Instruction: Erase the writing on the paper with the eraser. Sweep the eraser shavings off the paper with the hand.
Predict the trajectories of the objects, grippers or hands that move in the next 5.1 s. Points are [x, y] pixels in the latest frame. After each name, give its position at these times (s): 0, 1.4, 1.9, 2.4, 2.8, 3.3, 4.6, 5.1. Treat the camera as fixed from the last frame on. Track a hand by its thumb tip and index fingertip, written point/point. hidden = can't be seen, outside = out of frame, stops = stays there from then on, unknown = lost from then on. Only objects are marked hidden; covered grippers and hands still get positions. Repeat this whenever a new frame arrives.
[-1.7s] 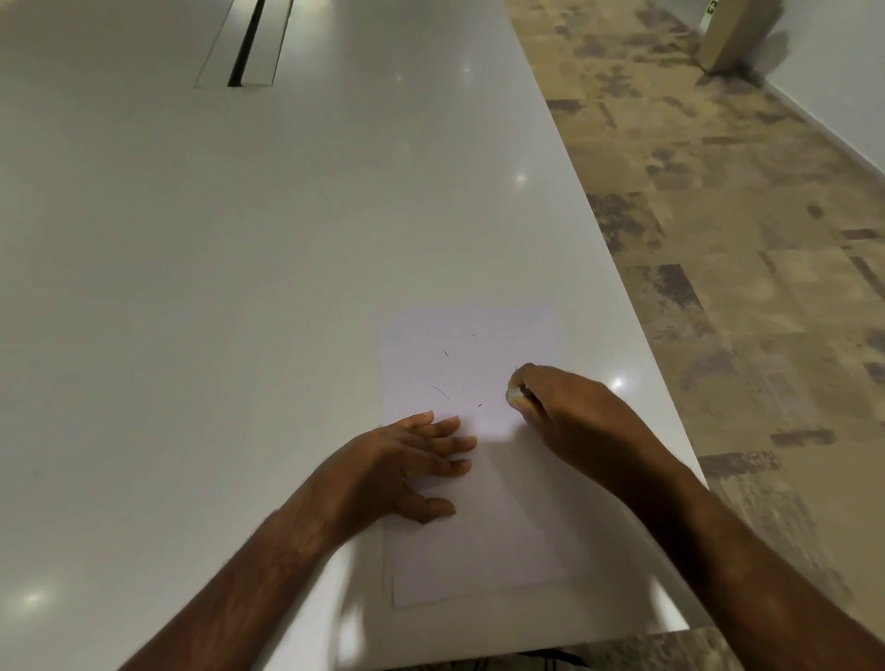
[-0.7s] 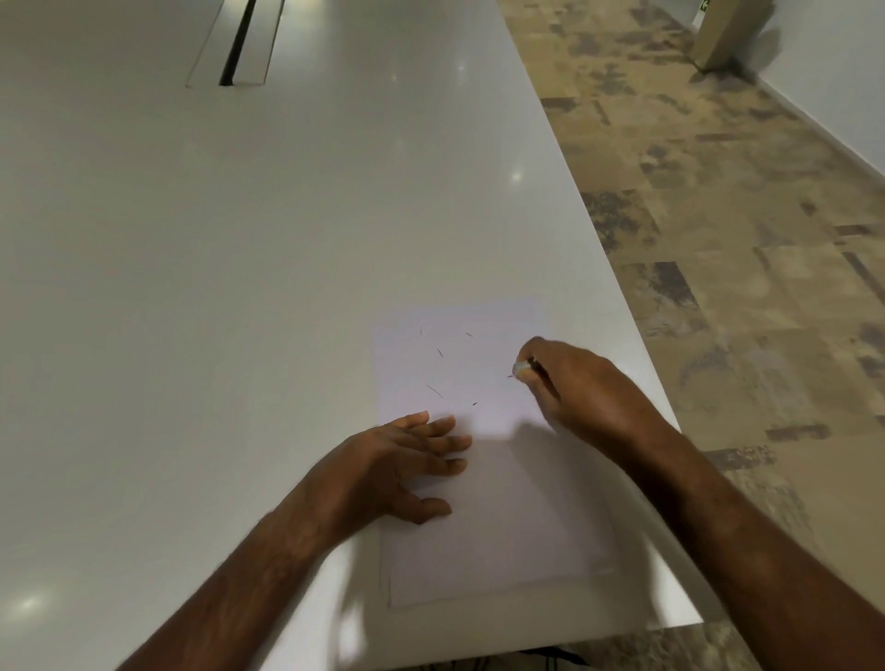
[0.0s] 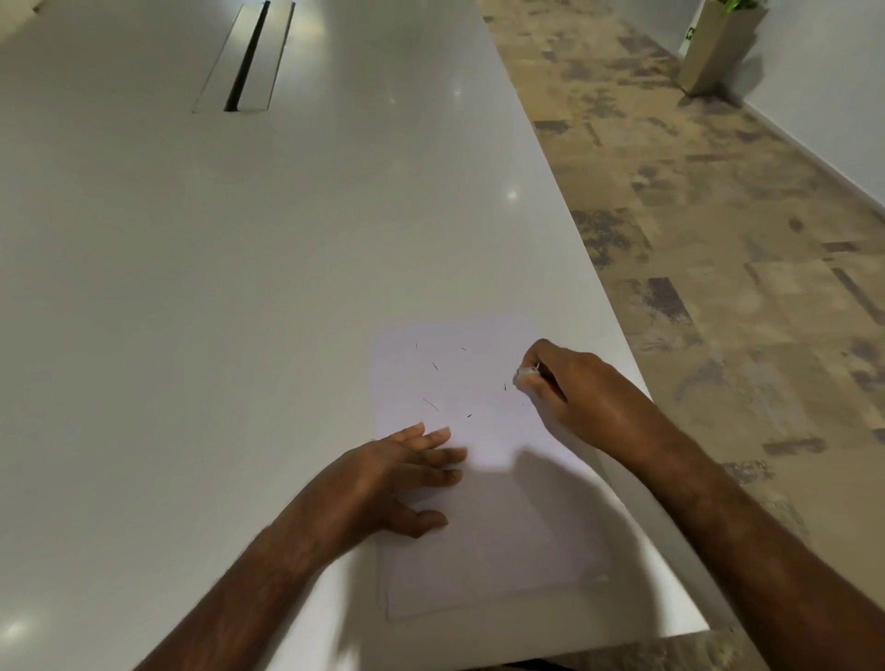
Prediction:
small grey-white eraser: [526, 375] [488, 373] [539, 348] [565, 313] [559, 303] [556, 308] [559, 302] [559, 302]
left hand: [445, 513]/[454, 469] [468, 359]/[484, 365] [451, 371]/[456, 380] [440, 373]/[435, 388] [376, 371]/[388, 341] [380, 387]/[375, 350] [383, 385]/[377, 343] [388, 385]/[377, 347]
right hand: [525, 374]/[531, 383] [493, 375]/[500, 384] [527, 357]/[535, 349] [555, 318]/[567, 326] [550, 305]/[564, 307] [540, 321]/[563, 296] [392, 384]/[401, 327] [435, 401]/[472, 337]

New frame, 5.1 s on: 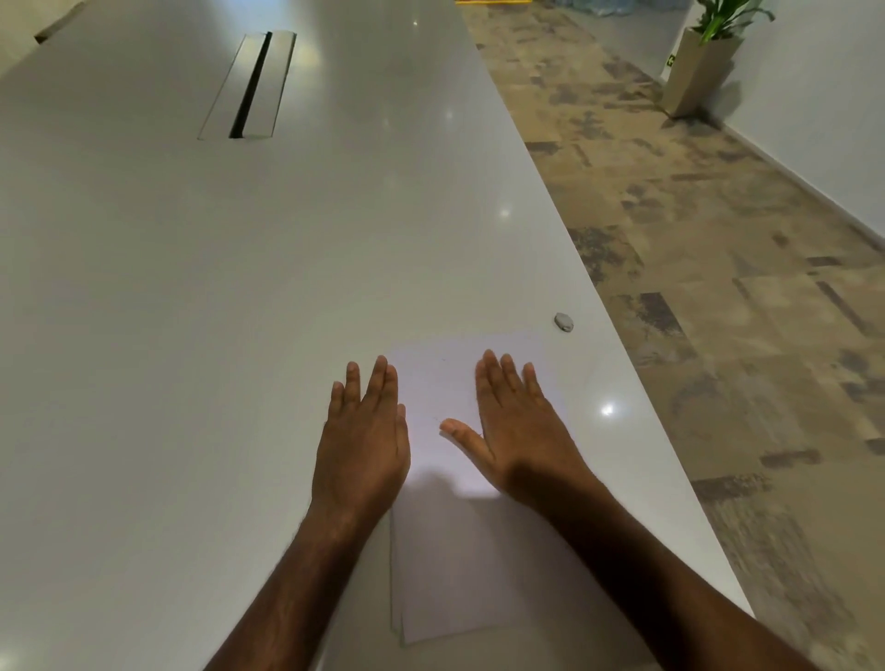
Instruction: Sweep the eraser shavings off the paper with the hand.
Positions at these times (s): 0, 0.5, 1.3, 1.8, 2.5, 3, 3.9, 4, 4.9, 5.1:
dark eraser shavings: hidden hidden hidden [528, 374] [531, 369] [533, 366] [538, 370] [540, 371] [557, 375] [560, 376]
right hand: [446, 421]/[479, 357] [403, 406]/[425, 346] [474, 419]/[500, 355] [457, 456]/[468, 388] [510, 430]/[514, 371] [532, 437]/[529, 377] [480, 457]/[490, 396] [504, 424]/[517, 363] [481, 417]/[515, 355] [458, 412]/[480, 348]

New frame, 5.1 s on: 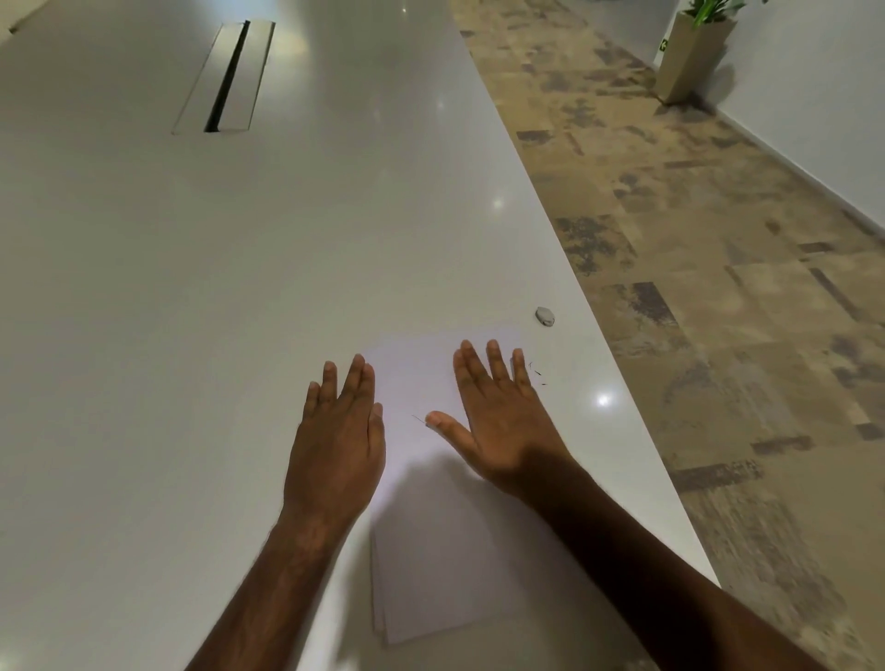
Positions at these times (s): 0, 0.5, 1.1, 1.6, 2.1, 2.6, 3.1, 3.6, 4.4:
right hand: [434, 411]/[458, 345] [462, 425]/[488, 354] [506, 425]/[524, 363] [370, 496]/[386, 419] [390, 490]/[403, 416] [424, 457]/[445, 382] [464, 434]/[488, 362] [469, 439]/[489, 364] [523, 422]/[542, 352]

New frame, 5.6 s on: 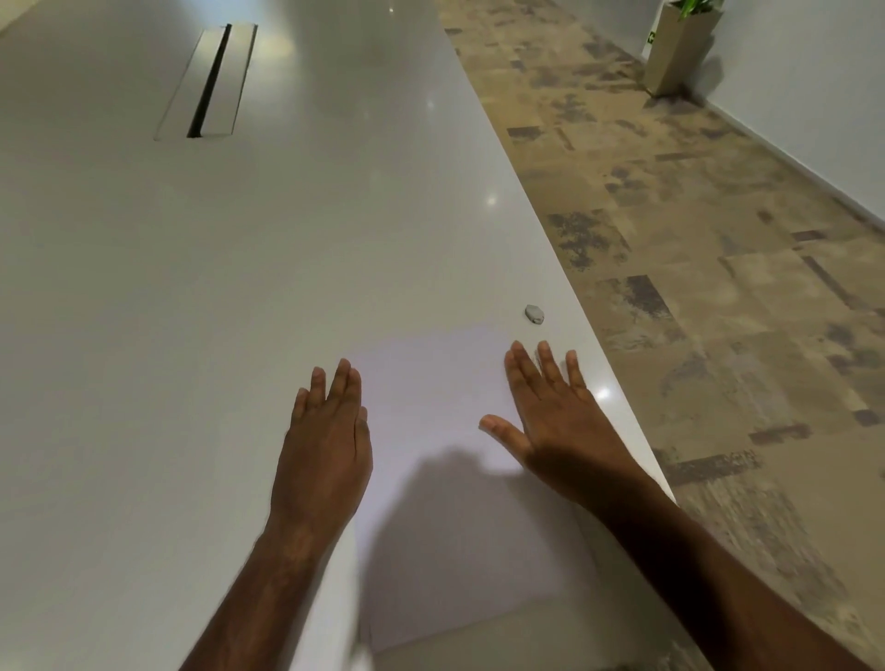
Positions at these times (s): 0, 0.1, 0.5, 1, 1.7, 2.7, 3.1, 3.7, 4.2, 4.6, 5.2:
dark eraser shavings: [547, 367] [547, 367] [547, 367] [547, 367] [547, 367] [547, 367] [547, 367] [555, 367] [562, 366] [568, 365] hidden
left hand: [353, 414]/[348, 376] [354, 414]/[347, 376] [354, 414]/[349, 376] [354, 414]/[348, 378] [359, 414]/[351, 374] [347, 410]/[350, 370] [430, 404]/[431, 369] [513, 384]/[499, 343] [517, 386]/[499, 345] [505, 384]/[495, 349] [505, 384]/[495, 346]
right hand: [488, 413]/[513, 346] [506, 405]/[537, 343] [490, 411]/[512, 346] [513, 416]/[542, 341] [345, 451]/[367, 378] [539, 402]/[568, 334] [558, 410]/[576, 342] [542, 424]/[549, 359] [532, 393]/[536, 336] [583, 390]/[588, 350] [581, 397]/[579, 339]

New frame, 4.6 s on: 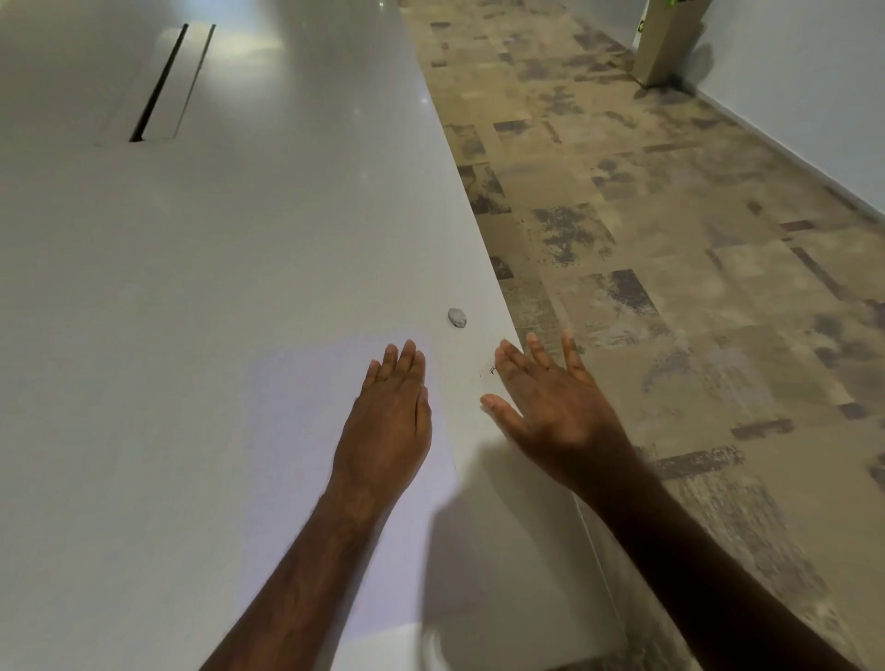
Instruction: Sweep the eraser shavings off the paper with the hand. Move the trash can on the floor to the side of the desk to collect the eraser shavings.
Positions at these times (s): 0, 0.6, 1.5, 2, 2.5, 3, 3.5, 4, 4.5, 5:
left hand: [417, 391]/[413, 354] [418, 391]/[412, 351] [417, 391]/[413, 353] [418, 390]/[414, 352] [415, 392]/[417, 355] [415, 400]/[414, 358] [533, 393]/[509, 343] [640, 377]/[607, 330] [586, 424]/[561, 413] [537, 459]/[521, 453]
right hand: [489, 397]/[505, 355] [484, 405]/[495, 343] [484, 414]/[491, 364] [486, 428]/[488, 371] [503, 424]/[510, 375] [511, 419]/[536, 361] [580, 402]/[570, 378] [652, 417]/[637, 403] [639, 447]/[628, 447] [578, 469]/[579, 476]

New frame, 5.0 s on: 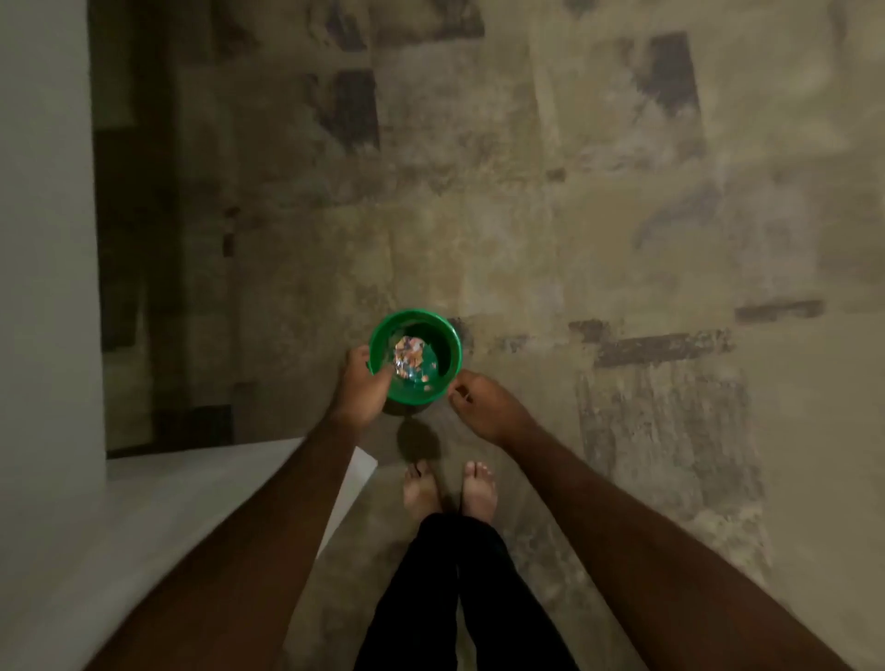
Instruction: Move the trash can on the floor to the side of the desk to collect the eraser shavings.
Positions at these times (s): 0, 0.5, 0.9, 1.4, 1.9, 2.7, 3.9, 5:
green plastic trash can: [415, 357] [415, 354] [419, 355] [445, 322] [454, 269] [299, 324] [87, 359] [107, 382]
left hand: [389, 369]/[372, 354] [375, 362]/[367, 353] [380, 366]/[378, 354] [390, 341]/[390, 323] [331, 304]/[358, 268] unknown
right hand: [452, 392]/[452, 400] [457, 374]/[475, 364] [459, 364]/[467, 360] [495, 333]/[507, 321] [574, 286]/[570, 249] [410, 423]/[396, 402] [126, 453]/[162, 375] [200, 456]/[198, 374]

